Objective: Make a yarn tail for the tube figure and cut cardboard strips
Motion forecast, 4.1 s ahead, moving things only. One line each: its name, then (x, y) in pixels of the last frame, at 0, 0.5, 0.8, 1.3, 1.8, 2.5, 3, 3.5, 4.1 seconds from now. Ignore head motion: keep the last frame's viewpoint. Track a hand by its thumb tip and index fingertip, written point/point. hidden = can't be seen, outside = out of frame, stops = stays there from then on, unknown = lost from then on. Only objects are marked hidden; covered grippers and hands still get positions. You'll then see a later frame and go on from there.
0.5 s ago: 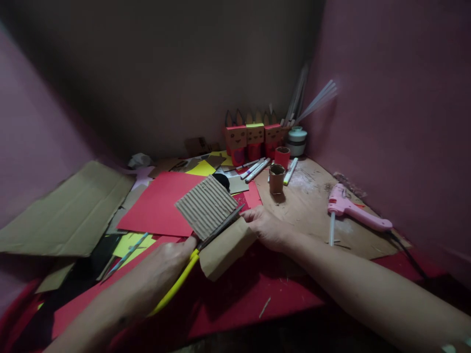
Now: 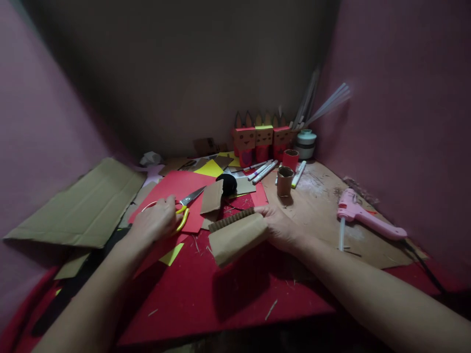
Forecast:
folded brown cardboard piece: (238, 237) (240, 233) (242, 237) (237, 243) (228, 235) (236, 236) (237, 221) (237, 222) (237, 226)
red and yellow handled scissors: (175, 209) (169, 217) stops
left hand: (182, 211)/(175, 210) (217, 231)/(225, 224) (215, 225)/(223, 227) (208, 233)/(221, 233) (198, 230)/(211, 226) (212, 232)/(224, 226) (220, 228)/(214, 212) (222, 226)/(225, 216) (222, 226)/(223, 216)
right hand: (244, 229)/(235, 220) (246, 223)/(238, 213) (244, 224)/(238, 214) (241, 226)/(234, 219) (247, 213)/(250, 217) (248, 218)/(241, 218) (251, 210)/(241, 206) (250, 212)/(241, 208) (249, 211)/(246, 214)

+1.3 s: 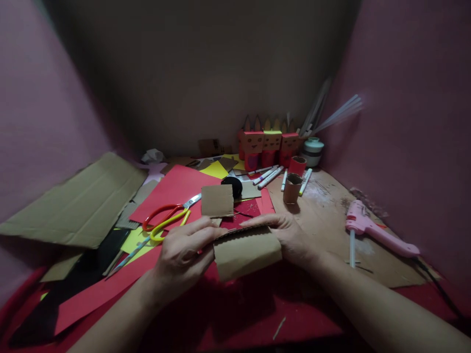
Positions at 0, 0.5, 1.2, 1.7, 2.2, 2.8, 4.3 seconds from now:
folded brown cardboard piece: (247, 252) (237, 243) (244, 243) (246, 227) (246, 229) (244, 233) (241, 232)
pink hot glue gun: (372, 227) (372, 227) (372, 227) (372, 227) (372, 227) (372, 227) (314, 246)
left hand: (216, 239)/(230, 240) (206, 236)/(220, 231) (219, 238)/(232, 232) (229, 234)/(222, 216) (230, 231)/(232, 221) (229, 231)/(230, 221) (227, 229)/(229, 219)
right hand: (251, 233)/(243, 225) (258, 220)/(260, 224) (256, 225)/(248, 224) (260, 216)/(249, 211) (260, 219)/(250, 213) (257, 217)/(255, 220) (313, 279)/(293, 239)

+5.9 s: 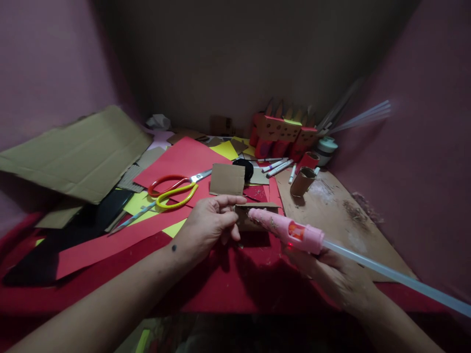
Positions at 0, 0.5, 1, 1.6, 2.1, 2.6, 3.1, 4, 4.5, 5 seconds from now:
folded brown cardboard piece: (256, 218) (256, 218) (255, 219) (255, 217) (256, 215) (255, 216) (254, 214) (260, 223) stops
pink hot glue gun: (293, 232) (289, 233) (304, 235) (318, 236) (328, 238) (329, 239) (356, 220) (361, 224) stops
right hand: (287, 252)/(267, 215) (283, 257)/(269, 219) (296, 253)/(277, 218) (310, 251)/(290, 215) (325, 254)/(301, 224) (320, 257)/(311, 267) (353, 232)/(349, 207) (286, 216)/(276, 205) (288, 220)/(277, 217) (287, 225)/(274, 218)

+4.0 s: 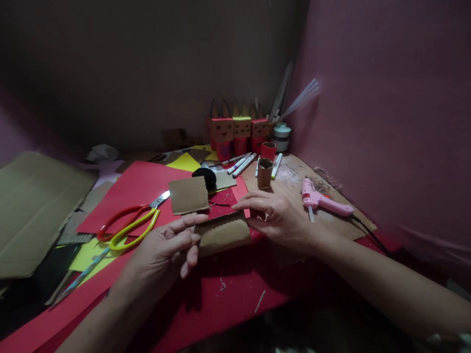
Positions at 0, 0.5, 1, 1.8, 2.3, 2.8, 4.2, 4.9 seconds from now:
left hand: (204, 233)/(207, 219) (204, 236)/(208, 218) (206, 235)/(209, 220) (206, 232)/(209, 219) (206, 230)/(209, 220) (204, 229)/(204, 218) (203, 223)/(209, 221) (208, 230)/(209, 224)
right hand: (246, 217)/(232, 211) (248, 220)/(236, 222) (250, 225)/(234, 224) (245, 229)/(237, 220) (245, 229)/(240, 218) (242, 221)/(246, 219) (248, 222)/(241, 214) (247, 225)/(238, 218)

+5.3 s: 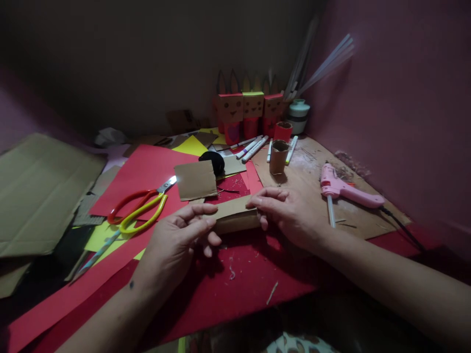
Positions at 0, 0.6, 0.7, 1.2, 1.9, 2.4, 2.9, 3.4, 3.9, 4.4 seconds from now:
folded brown cardboard piece: (235, 215) (233, 214) (233, 214) (231, 213) (232, 209) (244, 207) (246, 210) (247, 213) (231, 211) (230, 211)
left hand: (218, 217)/(216, 209) (219, 218)/(216, 202) (218, 218)/(216, 203) (228, 223)/(218, 202) (229, 220)/(221, 192) (246, 217)/(250, 194) (245, 212)/(247, 191) (243, 214)/(248, 193) (201, 196)/(196, 211) (211, 209)/(204, 228)
right hand: (253, 202)/(251, 209) (245, 207)/(243, 196) (245, 207)/(243, 200) (245, 216)/(247, 209) (246, 216)/(245, 208) (246, 214)/(249, 203) (246, 216)/(249, 201) (249, 207)/(250, 202) stops

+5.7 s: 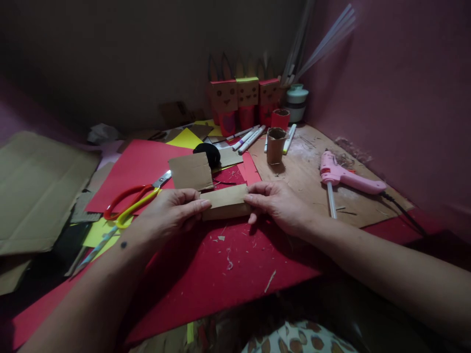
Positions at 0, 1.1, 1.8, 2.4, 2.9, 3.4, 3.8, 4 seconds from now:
folded brown cardboard piece: (225, 203) (228, 201) (228, 201) (227, 198) (207, 185) (210, 185) (224, 183) (224, 181)
left hand: (213, 202)/(198, 218) (213, 194)/(215, 202) (212, 195)/(213, 201) (218, 198)/(211, 208) (219, 197)/(221, 191) (218, 195)/(222, 194) (215, 193)/(218, 194) (221, 196)/(223, 198)
right hand: (241, 197)/(243, 202) (240, 191)/(244, 201) (240, 192)/(244, 199) (230, 203)/(233, 202) (216, 198)/(208, 193) (220, 195)/(209, 188) (222, 194)/(217, 182) (223, 193)/(217, 182)

